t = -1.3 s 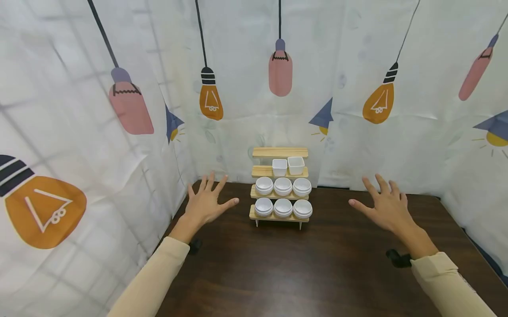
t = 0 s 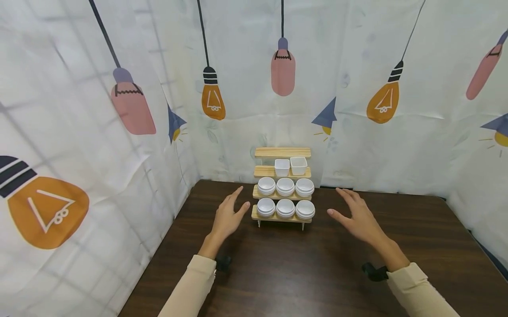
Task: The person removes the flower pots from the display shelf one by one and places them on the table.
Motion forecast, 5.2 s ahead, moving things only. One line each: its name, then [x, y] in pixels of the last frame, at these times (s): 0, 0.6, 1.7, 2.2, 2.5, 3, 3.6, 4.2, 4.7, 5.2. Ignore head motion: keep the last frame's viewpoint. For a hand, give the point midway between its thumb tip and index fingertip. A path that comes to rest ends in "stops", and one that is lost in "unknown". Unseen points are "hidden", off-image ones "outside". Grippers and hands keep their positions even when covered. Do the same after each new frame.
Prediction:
white square flower pot: [298, 166] [298, 166] [298, 166] [298, 166] [298, 166] [299, 165] [299, 164] [301, 165] [303, 165] [314, 165]
left hand: [238, 195] [240, 196] [245, 193] [247, 190] stops
right hand: [327, 200] [317, 196] [302, 173] [298, 163] [295, 161] [292, 161] [292, 161] [294, 162] [296, 161] [308, 161]

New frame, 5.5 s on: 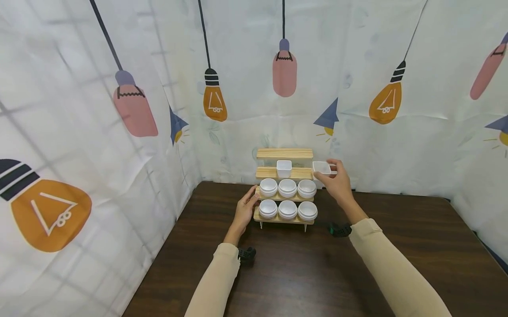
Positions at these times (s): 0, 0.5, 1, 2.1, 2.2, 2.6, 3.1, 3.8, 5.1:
white square flower pot: [321, 169] [328, 175] [332, 181] [335, 192] [336, 192] stops
right hand: [315, 166] [322, 172] [327, 178] [331, 189] [331, 189] [333, 193] stops

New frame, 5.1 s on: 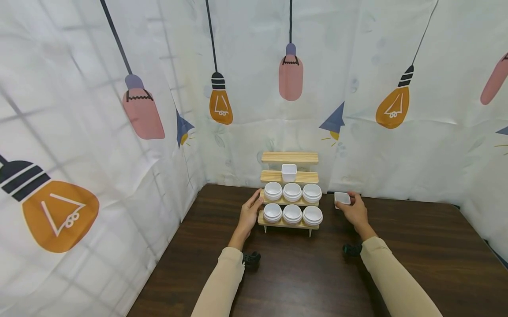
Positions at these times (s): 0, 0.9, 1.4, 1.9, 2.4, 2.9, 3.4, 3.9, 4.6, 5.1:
right hand: [337, 199] [338, 198] [338, 198] [337, 198] [337, 198] [341, 199] [345, 204] [331, 193] [306, 177] [296, 169]

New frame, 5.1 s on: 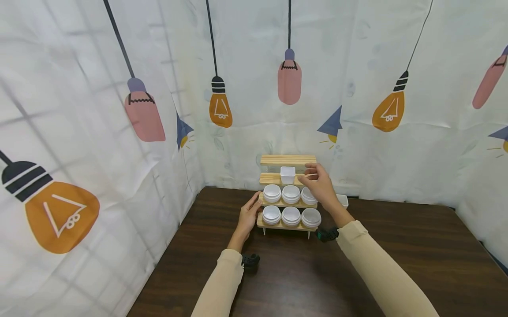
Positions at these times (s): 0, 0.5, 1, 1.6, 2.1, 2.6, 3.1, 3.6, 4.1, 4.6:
white square flower pot: [287, 174] [287, 174] [287, 174] [288, 174] [288, 174] [288, 174] [290, 173] [294, 172] [295, 171] [298, 170]
right hand: [295, 171] [290, 169] [285, 170] [281, 172] [280, 172] [280, 172] [282, 172] [286, 171] [288, 170] [290, 168]

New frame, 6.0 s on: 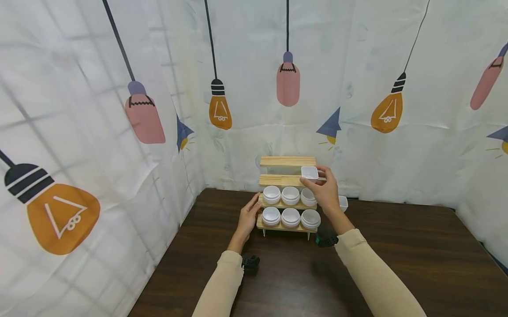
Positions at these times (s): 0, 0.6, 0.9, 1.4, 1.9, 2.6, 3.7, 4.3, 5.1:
white square flower pot: [310, 174] [318, 179] [324, 181] [333, 185] [342, 188] [350, 195] [359, 205] [360, 209] [361, 209]
right hand: [302, 172] [311, 177] [317, 180] [328, 184] [336, 186] [345, 194] [354, 204] [356, 207] [357, 208]

